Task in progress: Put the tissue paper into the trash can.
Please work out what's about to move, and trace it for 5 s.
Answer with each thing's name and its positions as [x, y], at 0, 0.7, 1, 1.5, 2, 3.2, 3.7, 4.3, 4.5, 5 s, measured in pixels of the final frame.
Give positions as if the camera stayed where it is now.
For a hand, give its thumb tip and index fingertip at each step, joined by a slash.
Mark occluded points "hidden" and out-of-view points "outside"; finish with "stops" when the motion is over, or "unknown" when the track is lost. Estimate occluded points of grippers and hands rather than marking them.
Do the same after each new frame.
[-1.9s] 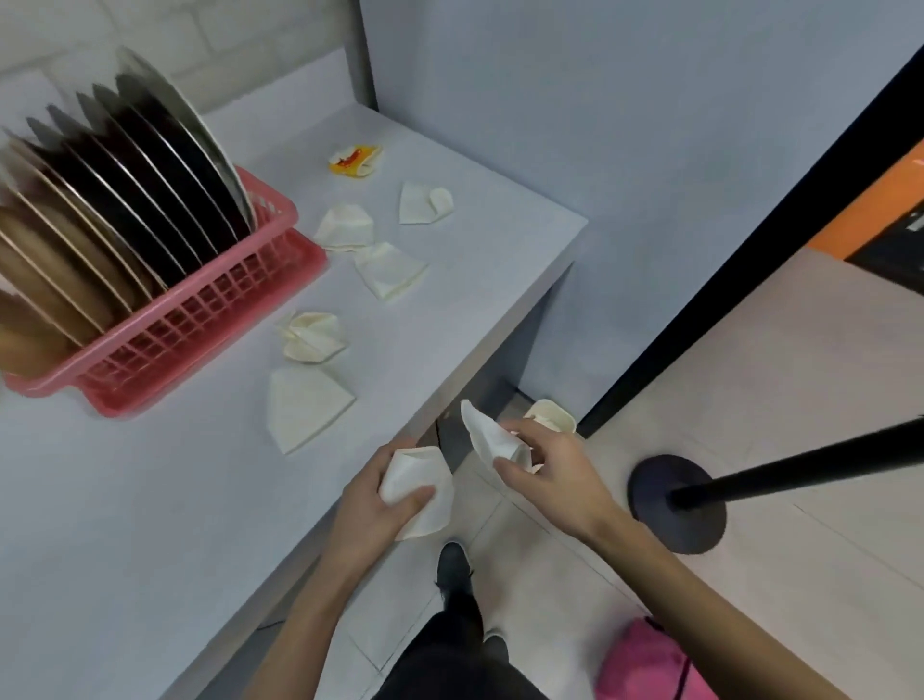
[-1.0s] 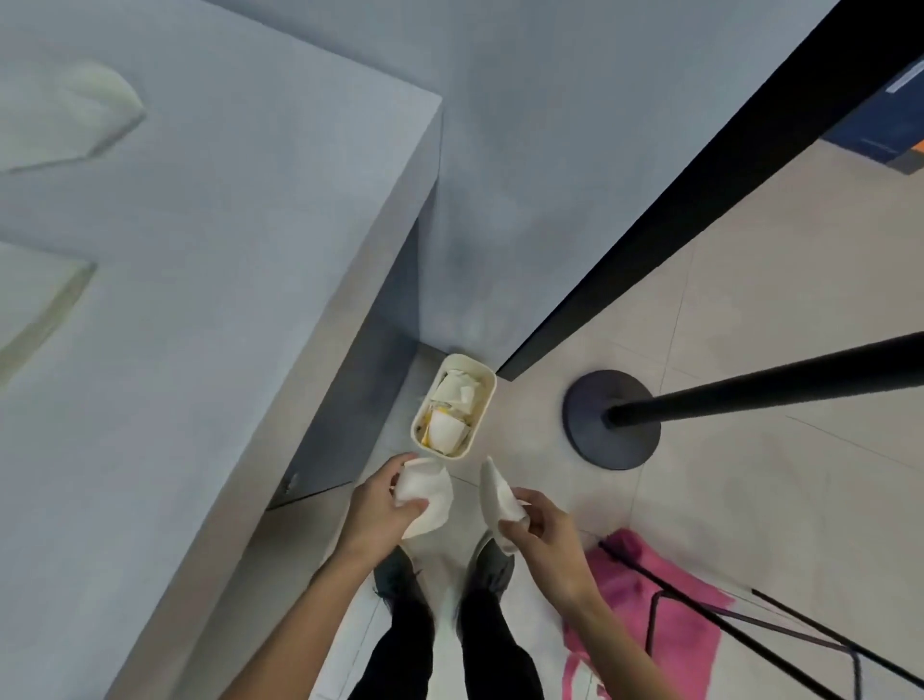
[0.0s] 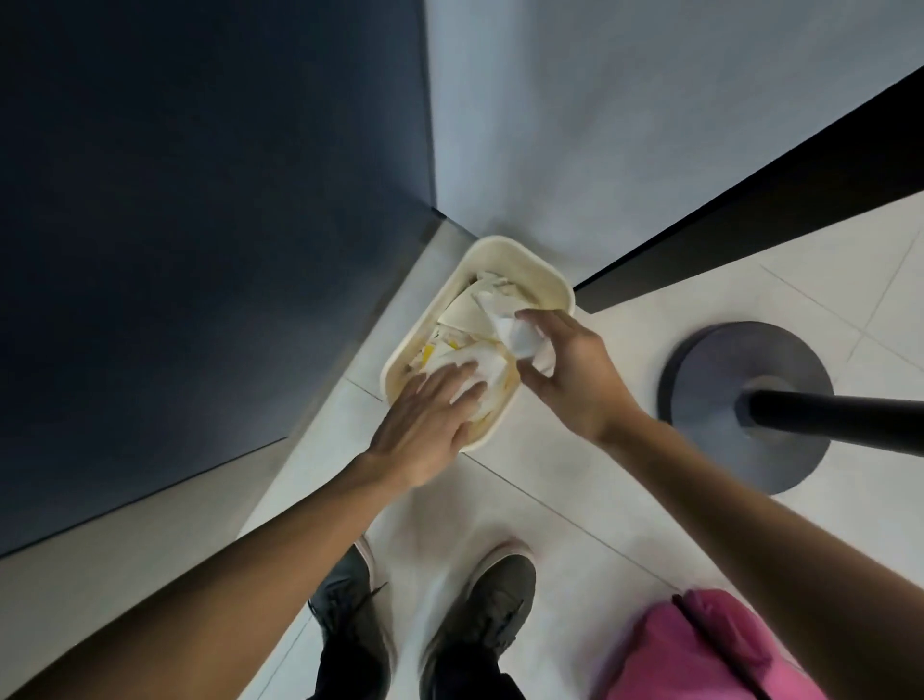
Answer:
flattened white paper cup: [514, 320] [486, 295] [491, 313] stops
right hand: [521, 368]/[517, 319] [500, 317]/[496, 283] [509, 341]/[499, 284] unknown

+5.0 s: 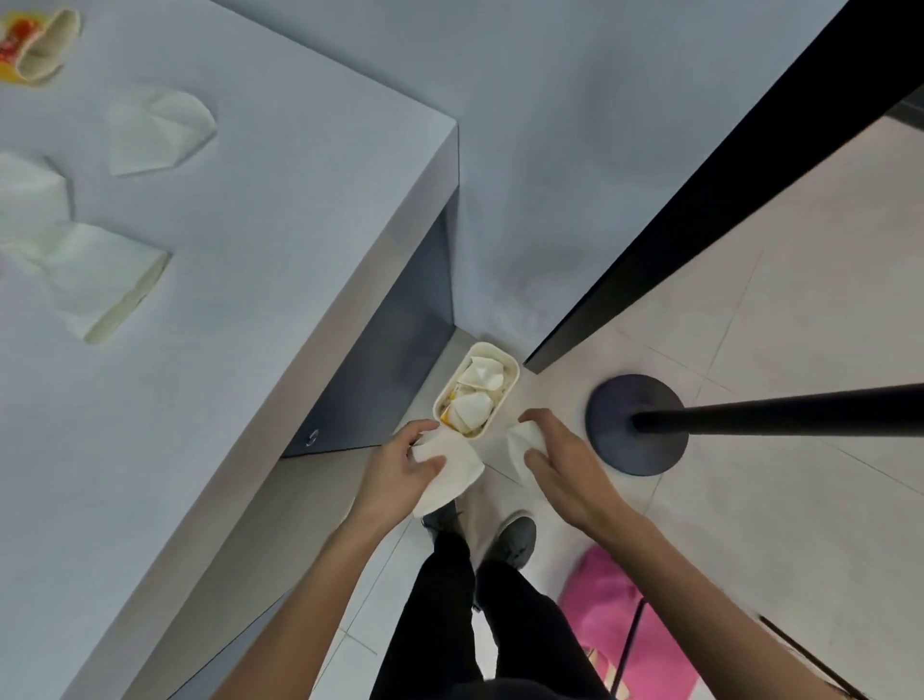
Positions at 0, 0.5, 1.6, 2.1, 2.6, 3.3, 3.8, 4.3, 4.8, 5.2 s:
large flattened white paper cup: [448, 466] [464, 420] [464, 395] [463, 395] [467, 403] stops
crumpled white paper cup: [524, 449] [504, 409] [482, 372] [478, 370] [490, 374] stops
flattened white paper cup: [104, 279] [104, 279] [104, 279] [104, 279] [104, 279] [104, 279] [104, 279] [104, 279] [123, 252] [126, 253]
left hand: [442, 459]/[439, 428] [467, 414]/[460, 402] [481, 421]/[474, 402] [473, 421]/[473, 404] [466, 406]/[468, 390] [431, 423]/[448, 418] [251, 422]/[282, 414] [116, 304]/[54, 244] [139, 302]/[88, 260] [143, 301]/[85, 251]
right hand: [531, 451]/[521, 419] [506, 419]/[499, 396] [485, 389]/[480, 366] [485, 384]/[475, 365] [497, 390]/[490, 377] [462, 393]/[453, 402] [356, 351]/[343, 375] [213, 203]/[198, 180] [148, 160]/[153, 103] [161, 173]/[153, 106]

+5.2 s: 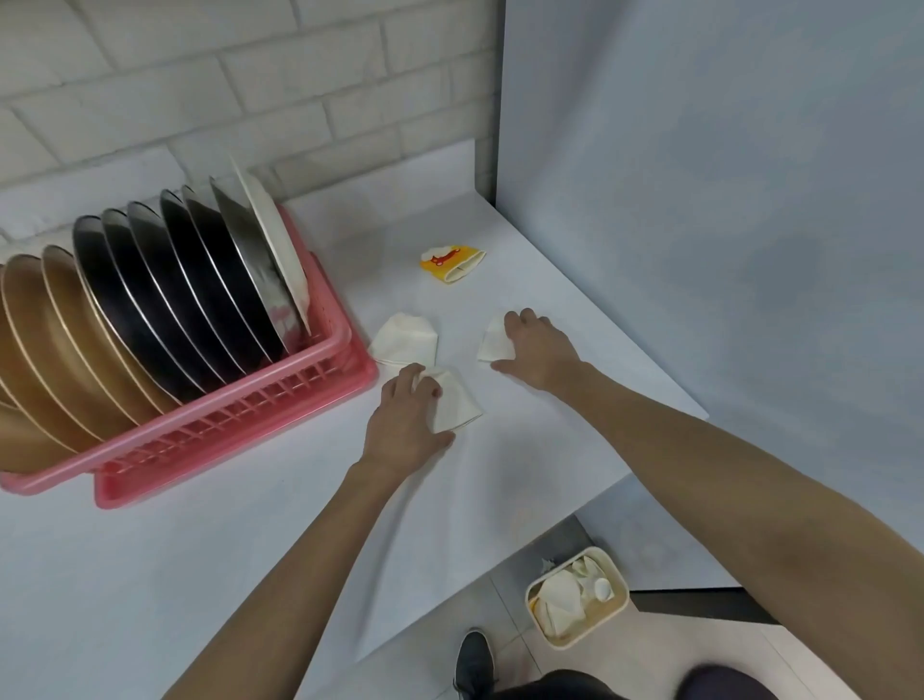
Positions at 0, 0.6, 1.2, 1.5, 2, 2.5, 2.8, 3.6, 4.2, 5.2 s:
flattened white paper cup: [452, 401] [482, 444] [531, 540] [557, 580] [631, 676] [605, 647] [574, 620] [565, 606] [560, 594] [562, 610]
crushed white paper cup: [497, 338] [551, 431] [624, 541] [704, 604] outside [701, 674] [632, 631] [596, 598] [591, 591] [596, 613]
left hand: [450, 438]/[435, 393] [482, 481]/[467, 425] [537, 580]/[520, 519] [542, 612]/[544, 567] [631, 699]/[619, 671] [587, 651]/[608, 612] [568, 618]/[583, 594] [567, 632]/[568, 612] [566, 625]/[564, 614] [558, 599]/[562, 593]
right hand: [496, 363]/[511, 325] [562, 461]/[556, 432] [638, 562]/[616, 528] [687, 601]/[679, 567] outside [690, 675]/[679, 659] [627, 625]/[621, 605] [599, 605]/[593, 587] [589, 594]/[587, 594] [601, 600]/[602, 578]

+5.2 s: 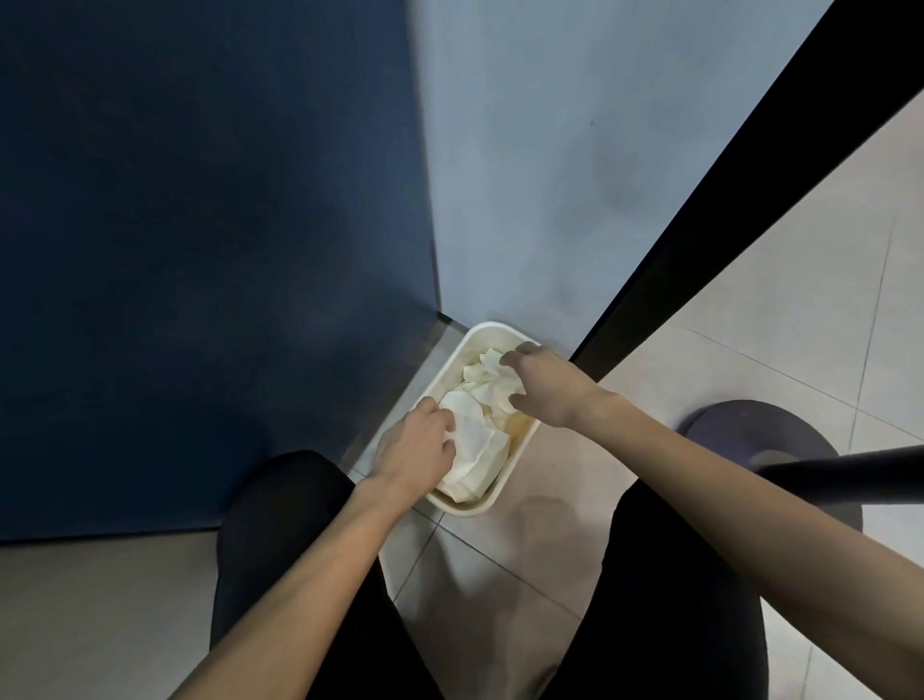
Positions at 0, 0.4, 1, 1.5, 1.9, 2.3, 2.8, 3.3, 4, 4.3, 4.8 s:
left hand: [446, 432]/[452, 419] [451, 409]/[460, 378] [408, 402]/[418, 354] unknown
right hand: [518, 394]/[507, 362] [495, 396]/[483, 358] [479, 400]/[461, 361] unknown

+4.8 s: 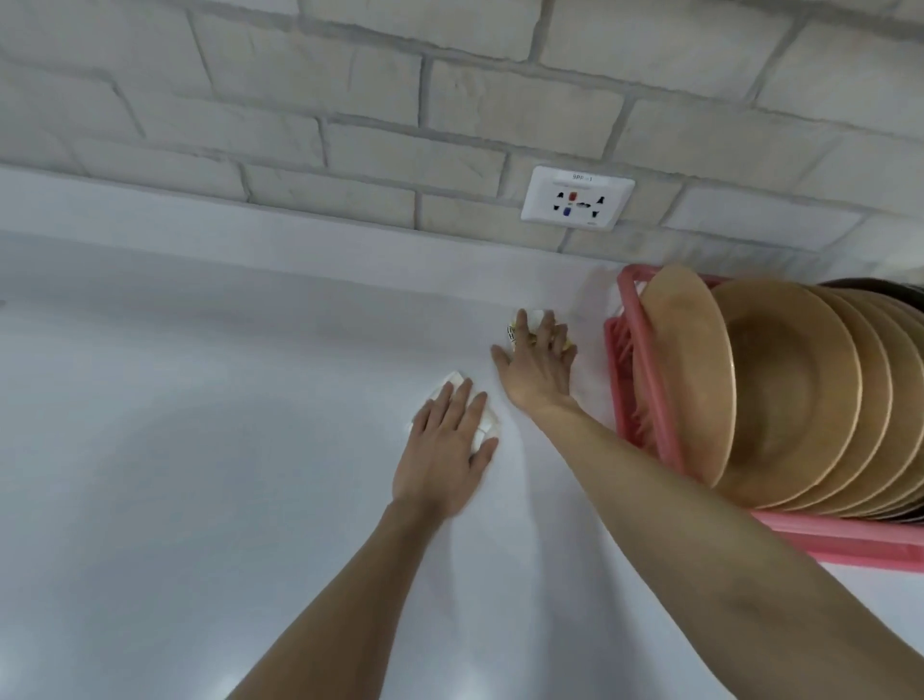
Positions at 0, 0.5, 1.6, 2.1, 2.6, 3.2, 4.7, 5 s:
crushed white paper cup: [459, 410] [435, 401] [483, 641] outside outside outside outside outside
crushed fruit-print paper cup: [534, 331] [499, 407] outside outside outside outside outside outside
left hand: [493, 435]/[481, 389] [475, 432]/[484, 414] outside/[460, 623] outside outside outside outside outside
right hand: [498, 348]/[525, 315] [517, 426]/[500, 385] outside outside outside outside outside outside

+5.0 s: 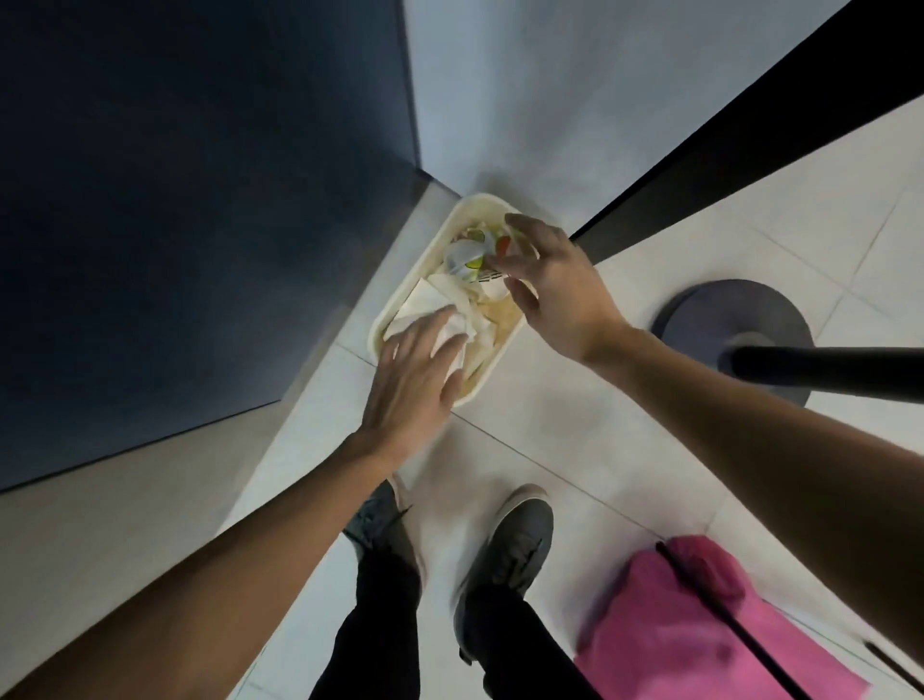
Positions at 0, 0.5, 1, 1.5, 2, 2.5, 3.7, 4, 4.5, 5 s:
crushed white paper cup: [437, 318] [421, 330] [434, 329] [435, 331] [435, 331] [435, 331] hidden hidden hidden hidden
crushed fruit-print paper cup: [481, 255] [455, 267] [473, 245] [490, 231] stops
left hand: [455, 368]/[458, 333] [481, 352]/[451, 326] [450, 363]/[448, 338] [437, 373]/[451, 345] unknown
right hand: [514, 284]/[491, 262] [467, 312]/[463, 266] [499, 288]/[486, 254] [528, 337]/[511, 280] unknown

